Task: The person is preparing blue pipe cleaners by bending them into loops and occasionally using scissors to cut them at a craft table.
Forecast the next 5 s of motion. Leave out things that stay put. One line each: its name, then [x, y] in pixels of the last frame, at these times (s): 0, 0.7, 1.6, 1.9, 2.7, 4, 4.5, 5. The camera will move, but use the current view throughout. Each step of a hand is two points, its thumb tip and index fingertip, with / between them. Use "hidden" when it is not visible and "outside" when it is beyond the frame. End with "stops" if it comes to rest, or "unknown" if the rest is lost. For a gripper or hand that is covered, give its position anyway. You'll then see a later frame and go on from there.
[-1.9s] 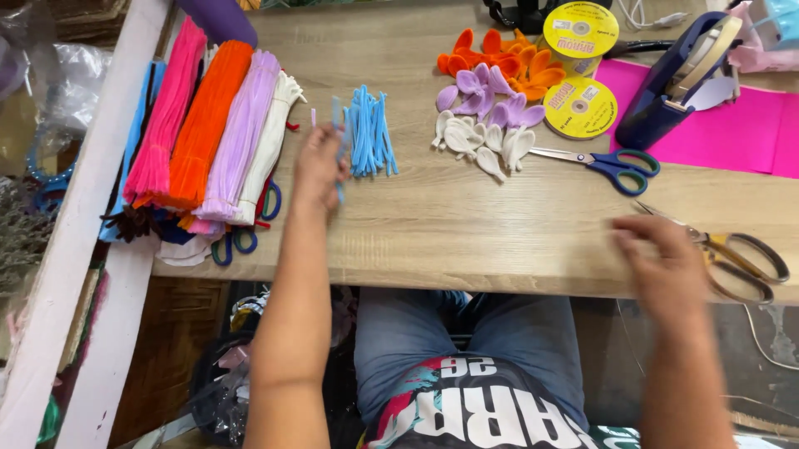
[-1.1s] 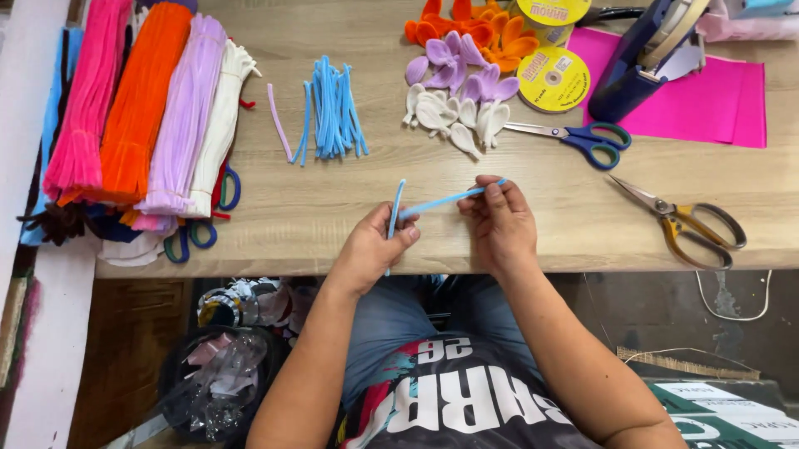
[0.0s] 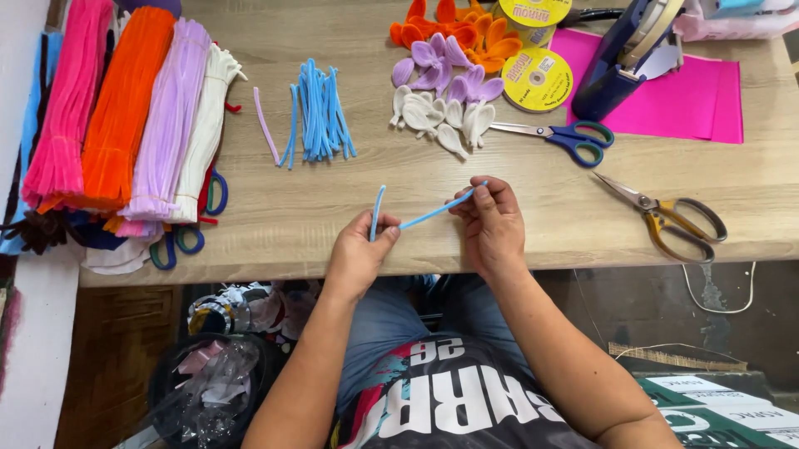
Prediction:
blue pipe cleaner: [441, 210] [428, 222] [416, 216] [412, 209] [408, 202] hidden [373, 235] [382, 239]
blue pipe cleaner: [375, 224] [357, 213] [366, 201] [359, 201] [361, 209] [446, 211] [439, 222] [429, 250]
left hand: [395, 231]/[394, 223] [390, 210]/[384, 202] [396, 196]/[394, 190] [389, 192]/[388, 188] [386, 191]/[386, 187] [406, 222]/[411, 217] [400, 218]/[405, 214] [422, 225]/[419, 219]
right hand: [481, 188]/[475, 179] [473, 192]/[470, 181] [422, 232]/[427, 208] [426, 222]/[432, 205] [434, 212]/[429, 207] [484, 191]/[492, 189] [478, 196]/[490, 193] [424, 236]/[428, 226]

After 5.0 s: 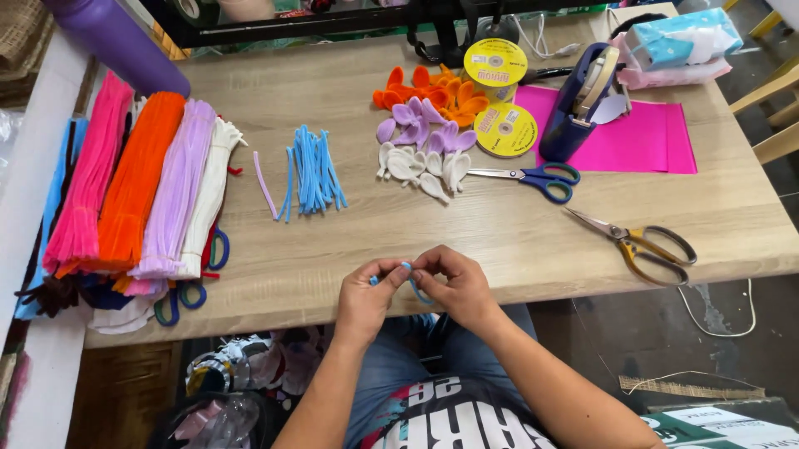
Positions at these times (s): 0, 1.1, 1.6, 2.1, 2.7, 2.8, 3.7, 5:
blue pipe cleaner: [373, 281] [350, 269] [350, 271] [353, 268] [354, 264] [347, 263] [355, 268] hidden
blue pipe cleaner: [418, 288] [396, 271] [396, 268] [400, 260] [401, 254] [390, 255] [397, 252] [274, 191]
left hand: [410, 265]/[407, 260] [376, 248]/[379, 248] [376, 251]/[380, 259] [377, 244]/[382, 248] [375, 243]/[379, 246] [366, 242]/[371, 245] [376, 246]/[379, 249] [293, 195]/[280, 192]
right hand: [413, 275]/[415, 265] [404, 280]/[401, 262] [417, 278]/[412, 270] [422, 272]/[420, 263] [422, 266]/[422, 257] [423, 264]/[423, 254] [412, 263]/[415, 248] [414, 257]/[412, 249]

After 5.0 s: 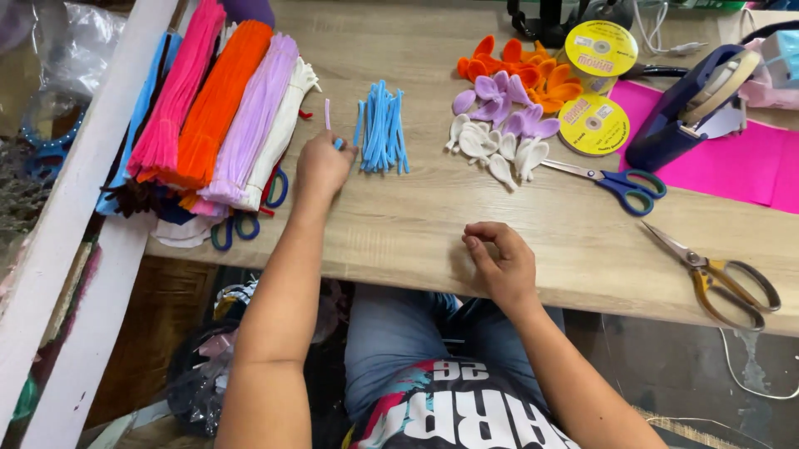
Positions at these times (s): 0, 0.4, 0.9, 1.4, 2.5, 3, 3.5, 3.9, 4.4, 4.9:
blue pipe cleaner: hidden hidden hidden hidden hidden [397, 252] [396, 237] [427, 252] [426, 256] [416, 236]
blue pipe cleaner: [338, 143] [336, 135] [312, 133] hidden hidden [407, 247] [405, 230] [438, 248] [436, 252] [426, 228]
blue pipe cleaner: [358, 128] [349, 122] [327, 118] [339, 116] [467, 241] [467, 244] [466, 261] [475, 282] [474, 286] [464, 248]
lilac pipe cleaner: [327, 120] [327, 120] [331, 135] [328, 115] [309, 135] stops
left hand: [356, 151]/[343, 146] [342, 139]/[335, 143] [318, 129]/[317, 121] [333, 143]/[343, 131] [445, 262]/[454, 254] [422, 254]/[424, 244] [426, 231]/[424, 229] [468, 253]/[464, 245] [464, 261]/[462, 253] [450, 226]/[447, 225]
right hand: [470, 238]/[470, 230] [470, 240]/[467, 235] [469, 241]/[466, 233] [470, 240]/[467, 232] [500, 220]/[485, 214] [516, 224]/[506, 217] [504, 237]/[510, 217] [463, 260]/[466, 251] [458, 270]/[468, 261] [462, 264]/[467, 236]

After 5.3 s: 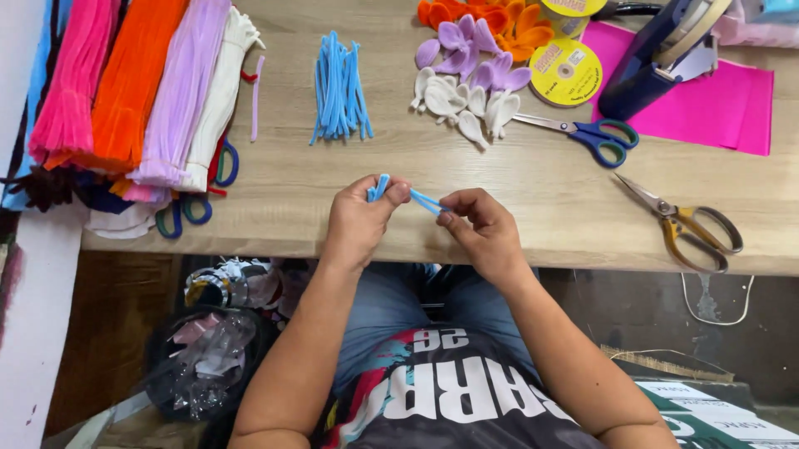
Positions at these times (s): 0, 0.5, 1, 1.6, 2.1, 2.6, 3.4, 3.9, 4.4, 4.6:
blue pipe cleaner: [371, 195] [365, 197] [369, 203] [398, 231] [404, 236] [393, 206] [393, 213] [416, 215] hidden hidden
blue pipe cleaner: [382, 186] [373, 187] [376, 193] [392, 211] [416, 201] [422, 194] [407, 178] [381, 156] [399, 180] [418, 184]
blue pipe cleaner: [427, 202] [421, 195] [430, 197] [468, 211] [455, 213] [448, 206] [437, 213] [434, 200] [430, 210] [433, 212]
left hand: [406, 184]/[401, 184] [398, 182]/[398, 185] [401, 186]/[399, 187] [390, 187]/[402, 188] [418, 182]/[421, 179] [432, 185]/[432, 179] [436, 208]/[431, 200] [413, 178]/[424, 175] [409, 205]/[408, 206] [414, 207]/[414, 210]
right hand: [441, 217]/[443, 200] [445, 204]/[444, 194] [442, 209]/[444, 190] [479, 198]/[484, 192] [459, 209]/[460, 199] [437, 214]/[437, 195] [431, 223]/[437, 253] [421, 229]/[427, 224] [446, 222]/[448, 216] [449, 218]/[450, 212]

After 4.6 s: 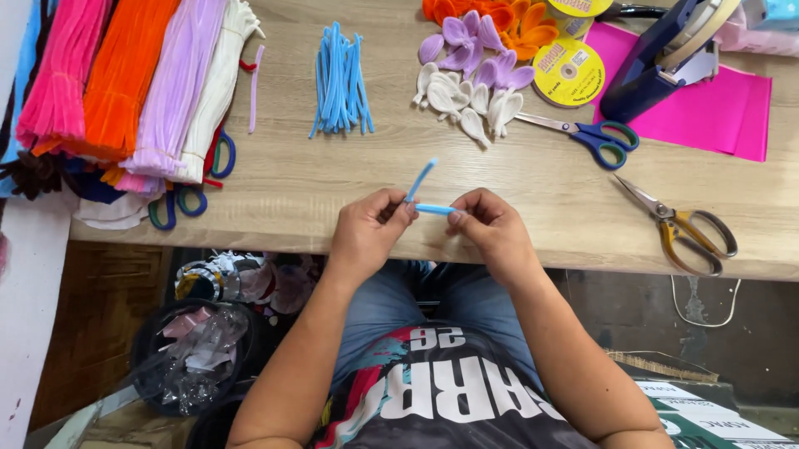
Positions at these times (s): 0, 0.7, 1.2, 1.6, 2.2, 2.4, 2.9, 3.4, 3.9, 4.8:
blue pipe cleaner: [421, 181] [429, 191] [425, 196] [425, 197] [429, 196] [426, 193] [416, 190] [428, 184] [430, 173] [427, 180]
blue pipe cleaner: [434, 210] [456, 208] [457, 211] [460, 209] [447, 211] [444, 213] [431, 230] [427, 233] [434, 219] [430, 228]
left hand: [416, 205]/[416, 207] [430, 222]/[433, 225] [431, 230]/[427, 237] [427, 233]/[427, 225] [432, 228]/[428, 232] [431, 229]/[428, 233] [428, 223]/[427, 226] [427, 216]/[429, 213] [430, 198]/[428, 198] [427, 196]/[432, 192]
right hand: [450, 216]/[451, 210] [465, 199]/[466, 192] [454, 204]/[456, 196] [458, 200]/[456, 199] [442, 215]/[445, 196] [442, 211]/[455, 193] [438, 214]/[439, 197] [440, 217]/[439, 208] [441, 213]/[434, 209] [422, 225]/[412, 234]

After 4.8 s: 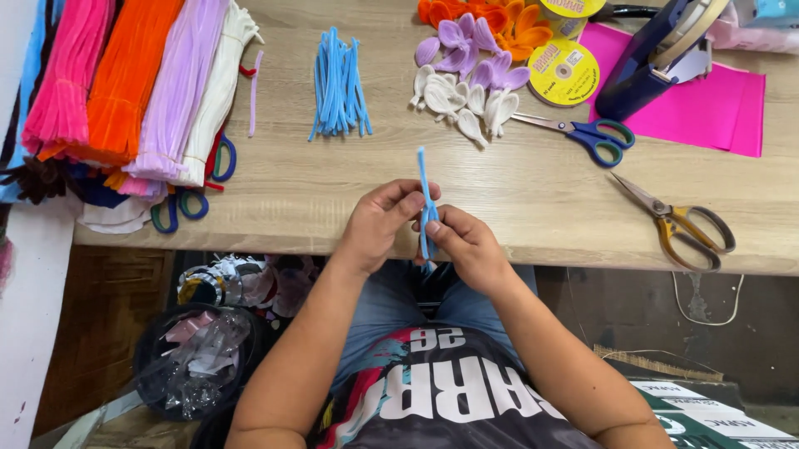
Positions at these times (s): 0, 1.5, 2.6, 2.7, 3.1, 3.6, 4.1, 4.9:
blue pipe cleaner: [424, 180] [411, 180] [417, 173] [416, 173] [417, 176] [452, 197] [462, 203] [472, 228]
blue pipe cleaner: [428, 227] [426, 219] [433, 208] [431, 210] [428, 216] [431, 247] [438, 252] [439, 268]
left hand: [424, 195]/[430, 191] [420, 197]/[427, 201] [427, 205]/[429, 204] [427, 204]/[430, 203] [425, 206]/[428, 204] [438, 226]/[437, 227] [445, 231]/[442, 232] [449, 243]/[451, 239]
right hand: [421, 224]/[411, 233] [429, 228]/[418, 239] [423, 216]/[414, 227] [422, 217]/[413, 227] [427, 223]/[420, 226] [444, 218]/[437, 200] [445, 222]/[447, 211] [457, 231]/[447, 226]

